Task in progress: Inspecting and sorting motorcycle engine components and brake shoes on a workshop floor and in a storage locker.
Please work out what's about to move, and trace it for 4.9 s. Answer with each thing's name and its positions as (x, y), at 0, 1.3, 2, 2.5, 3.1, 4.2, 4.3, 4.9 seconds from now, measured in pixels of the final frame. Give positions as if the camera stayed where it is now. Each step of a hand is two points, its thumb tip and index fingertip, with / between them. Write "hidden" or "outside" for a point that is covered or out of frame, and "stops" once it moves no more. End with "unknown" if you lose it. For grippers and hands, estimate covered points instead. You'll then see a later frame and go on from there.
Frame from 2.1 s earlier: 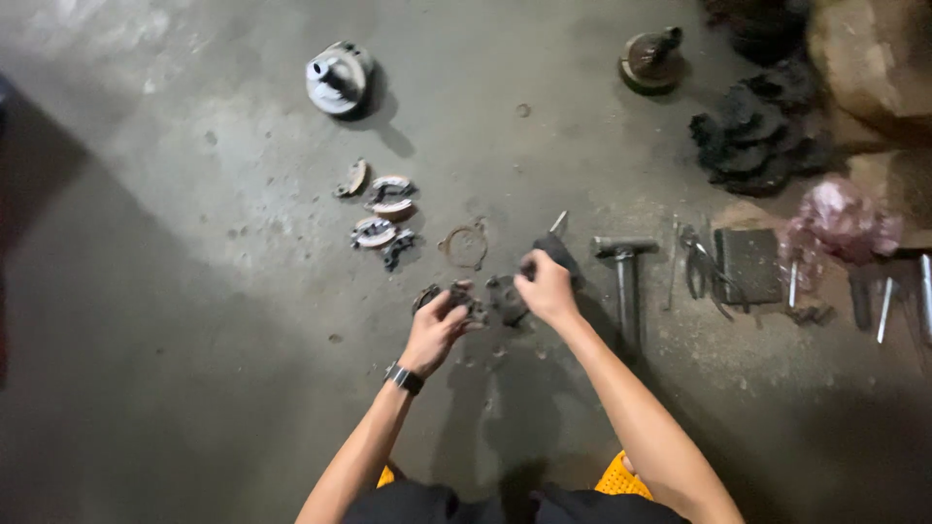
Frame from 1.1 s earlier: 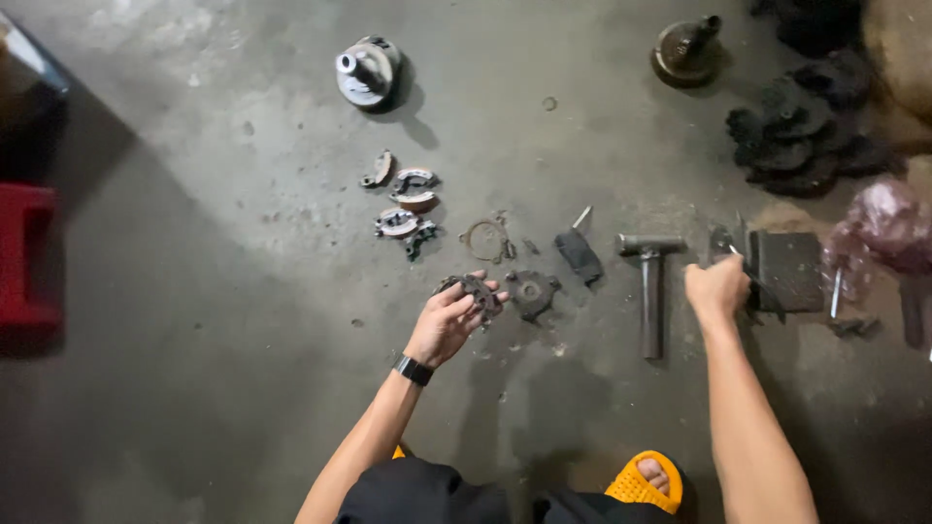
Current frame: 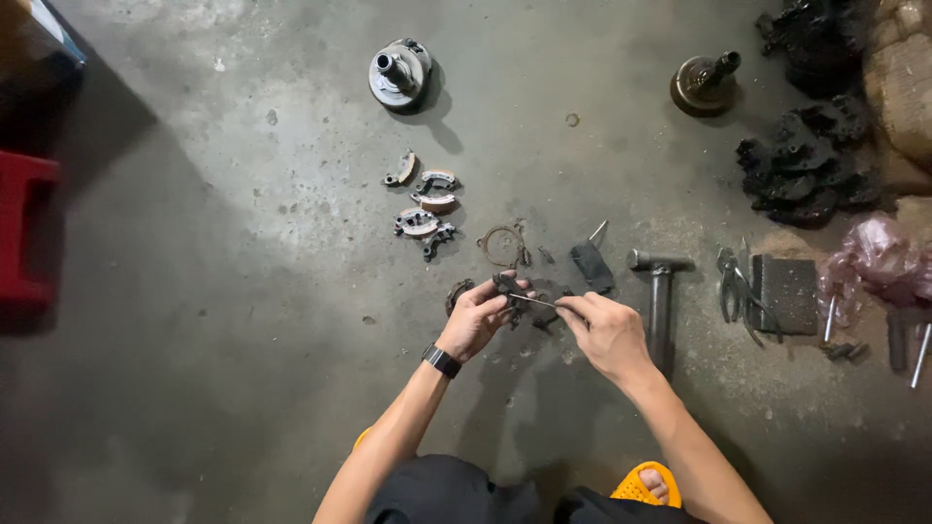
dark worn brake shoe: (508, 294) (511, 352) stops
dark worn brake shoe: hidden (490, 294) (503, 298) (511, 338) (487, 326) stops
dark worn brake shoe: (457, 294) (457, 294) (457, 294) (457, 294) (466, 289) (521, 322) (519, 342) (469, 288)
thin metal rod: (536, 301) (637, 251) (563, 303) hidden hidden hidden hidden hidden
left hand: (502, 296)/(512, 272) (483, 303)/(482, 291) (496, 296)/(506, 281) (510, 342)/(520, 324) (467, 305)/(460, 288) (509, 329)/(518, 308) (510, 349)/(523, 333) (472, 301)/(466, 286)
right hand: (561, 313)/(562, 302) (587, 242)/(588, 241) (534, 303)/(534, 293) (520, 369)/(540, 361) (581, 236)/(578, 232) (529, 345)/(543, 328) (524, 360)/(544, 356) (568, 244)/(580, 240)

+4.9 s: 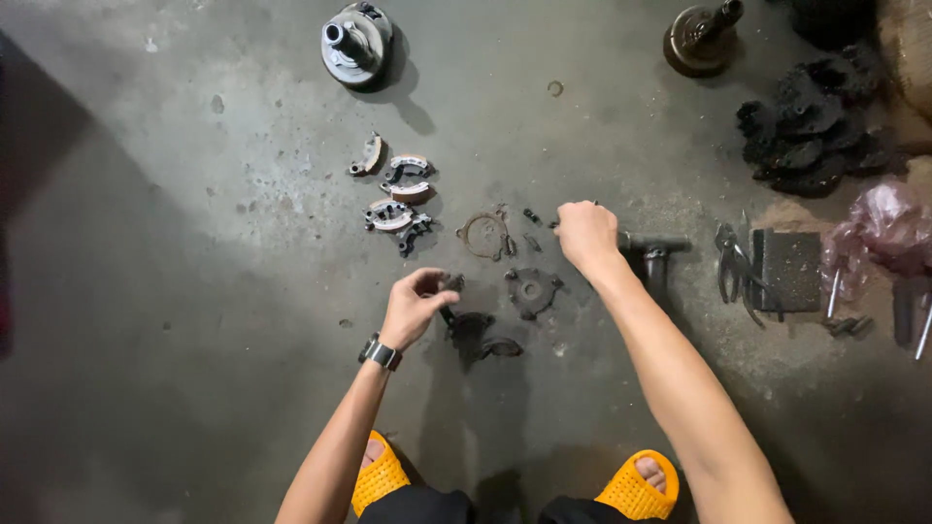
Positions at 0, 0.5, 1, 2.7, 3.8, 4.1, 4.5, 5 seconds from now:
dark worn brake shoe: (499, 346) (499, 346) (515, 363) outside hidden hidden hidden hidden
dark worn brake shoe: (470, 320) (470, 320) (478, 325) outside hidden hidden hidden hidden
dark worn brake shoe: (450, 282) (460, 303) (474, 322) outside hidden hidden hidden hidden
stack of tan-lined brake shoes: hidden hidden hidden hidden (373, 262) (368, 269) (381, 248) (356, 277)
tan-lined brake shoe: (408, 191) (408, 191) (408, 191) (408, 191) (408, 191) (401, 190) (375, 226) hidden
tan-lined brake shoe: (408, 164) (408, 164) (408, 164) (408, 164) (408, 164) (408, 164) (408, 164) (415, 182)
left hand: (454, 296)/(448, 279) (464, 312)/(458, 299) (480, 348)/(482, 335) unknown
right hand: (555, 227)/(568, 222) (556, 333)/(564, 321) (525, 379)/(533, 356) outside (381, 244)/(387, 230) (410, 199)/(405, 182) (371, 228)/(376, 216) (426, 192)/(435, 173)

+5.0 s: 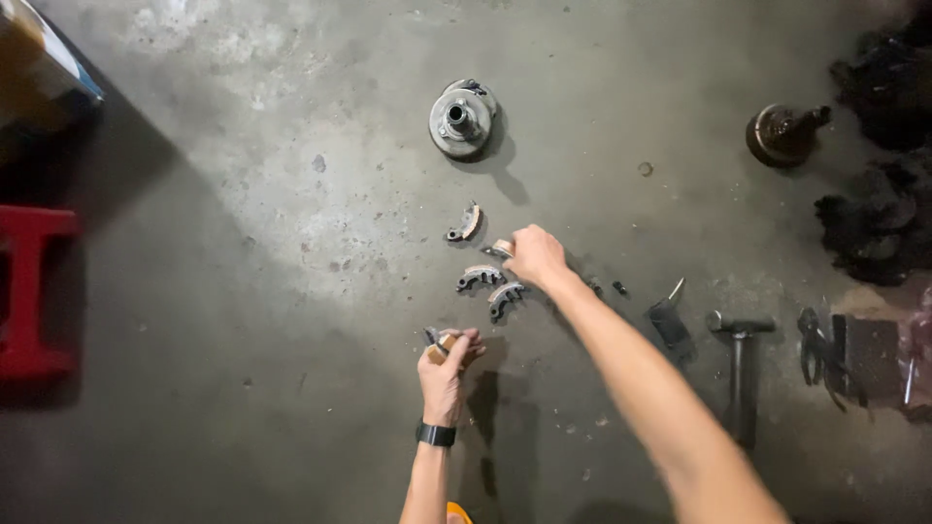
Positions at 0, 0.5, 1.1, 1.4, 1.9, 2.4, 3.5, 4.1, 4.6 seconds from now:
stack of tan-lined brake shoes: (449, 345) (575, 340) (799, 317) (807, 325) (747, 334) (832, 340) (874, 376) (850, 390) (864, 392)
tan-lined brake shoe: (501, 249) (602, 336) hidden hidden hidden hidden hidden hidden hidden
left hand: (458, 339)/(461, 332) (570, 328)/(575, 330) (824, 320)/(802, 318) (831, 337)/(814, 333) (768, 344)/(755, 339) (855, 346)/(846, 343) (921, 411)/(906, 387) (875, 420)/(867, 407) (893, 397)/(892, 384)
right hand: (511, 259)/(520, 241) (598, 345)/(597, 332) outside outside outside outside outside outside outside

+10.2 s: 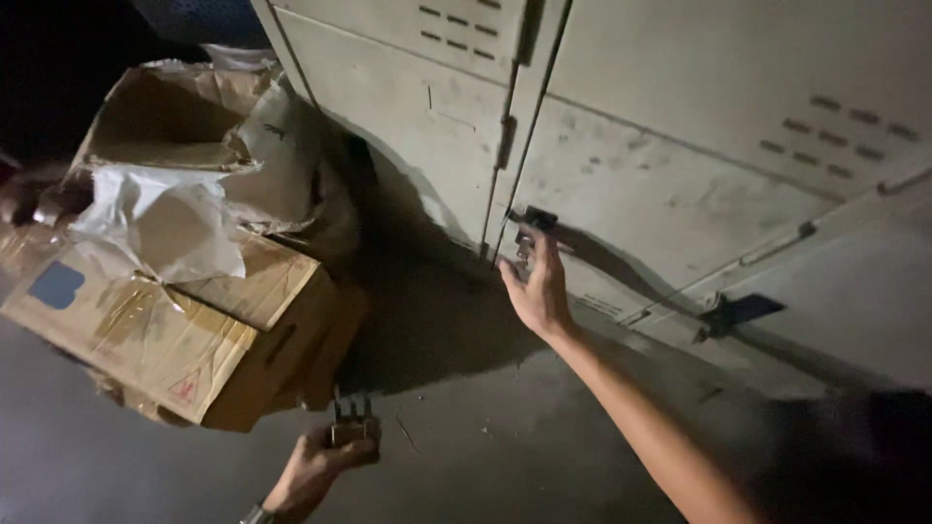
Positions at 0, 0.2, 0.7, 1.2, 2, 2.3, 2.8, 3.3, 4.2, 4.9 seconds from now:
stack of tan-lined brake shoes: (352, 429) (371, 432) (348, 409) stops
gray metal locker door: (655, 218) (644, 249) (822, 350) (776, 356) stops
clear plastic bag with red contents: hidden hidden (599, 208) (599, 208) (558, 187) (611, 180) (479, 371) (413, 351) (432, 328) (432, 328)
brown banded brake shoe bundle: hidden hidden hidden hidden hidden hidden (565, 196) (548, 207) (543, 361) (540, 366)
left hand: (364, 442)/(372, 429) (393, 431)/(388, 430) (368, 426)/(364, 405) (397, 404)/(390, 363) (555, 183)/(538, 180) (593, 165)/(586, 163) (462, 327)/(462, 325) (377, 329)/(363, 322) (492, 377)/(481, 346) (479, 374)/(469, 366)
right hand: (500, 266)/(521, 230) (505, 311)/(518, 283) outside (599, 357)/(623, 339) (562, 305)/(567, 281) (556, 375)/(555, 368) (526, 415)/(525, 414) (528, 214)/(558, 175) (530, 371)/(538, 336) (527, 221)/(569, 183)

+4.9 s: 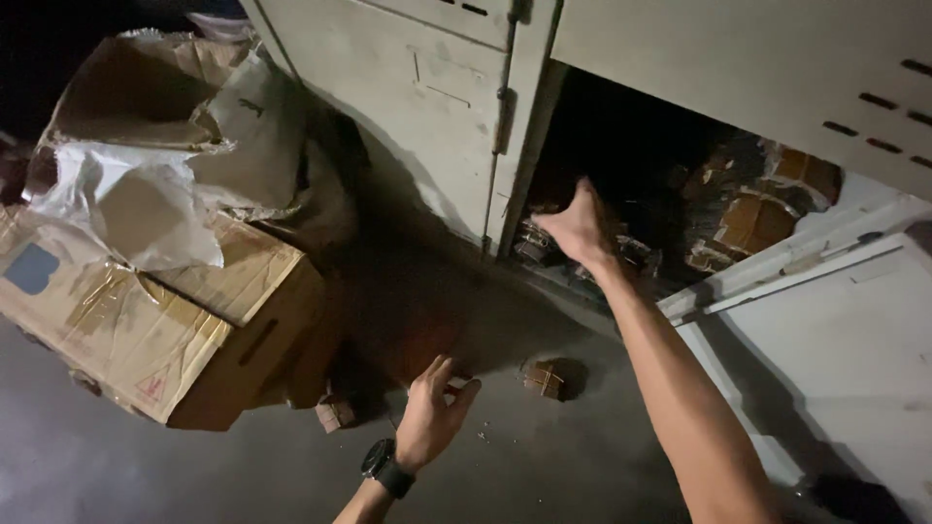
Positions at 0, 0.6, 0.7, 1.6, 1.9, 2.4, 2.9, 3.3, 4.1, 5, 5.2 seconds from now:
orange banded brake shoe bundle: (550, 204) (496, 421) (492, 411) stops
reddish banded brake shoe bundle: hidden hidden hidden (517, 351) (499, 347) stops
dark banded brake shoe bundle: hidden hidden hidden hidden hidden (540, 228) (587, 335) (590, 387) stops
gray banded brake shoe bundle: hidden hidden hidden hidden hidden hidden hidden hidden (546, 407) (531, 439) (531, 439)
dark banded brake shoe bundle: hidden hidden hidden hidden hidden hidden hidden hidden hidden (542, 227) (551, 261)
left hand: (477, 384)/(467, 374) (470, 379)/(462, 372) (469, 376)/(462, 369) (477, 378)/(476, 365) (452, 377)/(445, 363) (470, 378)/(470, 366) (469, 381)/(469, 372) (473, 377)/(472, 368) (471, 377)/(473, 365) (464, 376)/(465, 367) (453, 375)/(448, 374)
right hand: (537, 214)/(586, 174) (487, 437)/(504, 396) (496, 399)/(517, 353) (527, 345)/(514, 343) (504, 349)/(514, 310) (522, 235)/(543, 211) (570, 353)/(596, 322) (562, 307)/(582, 269) (555, 411)/(551, 386) (535, 236)/(552, 217) (538, 281)/(566, 241)

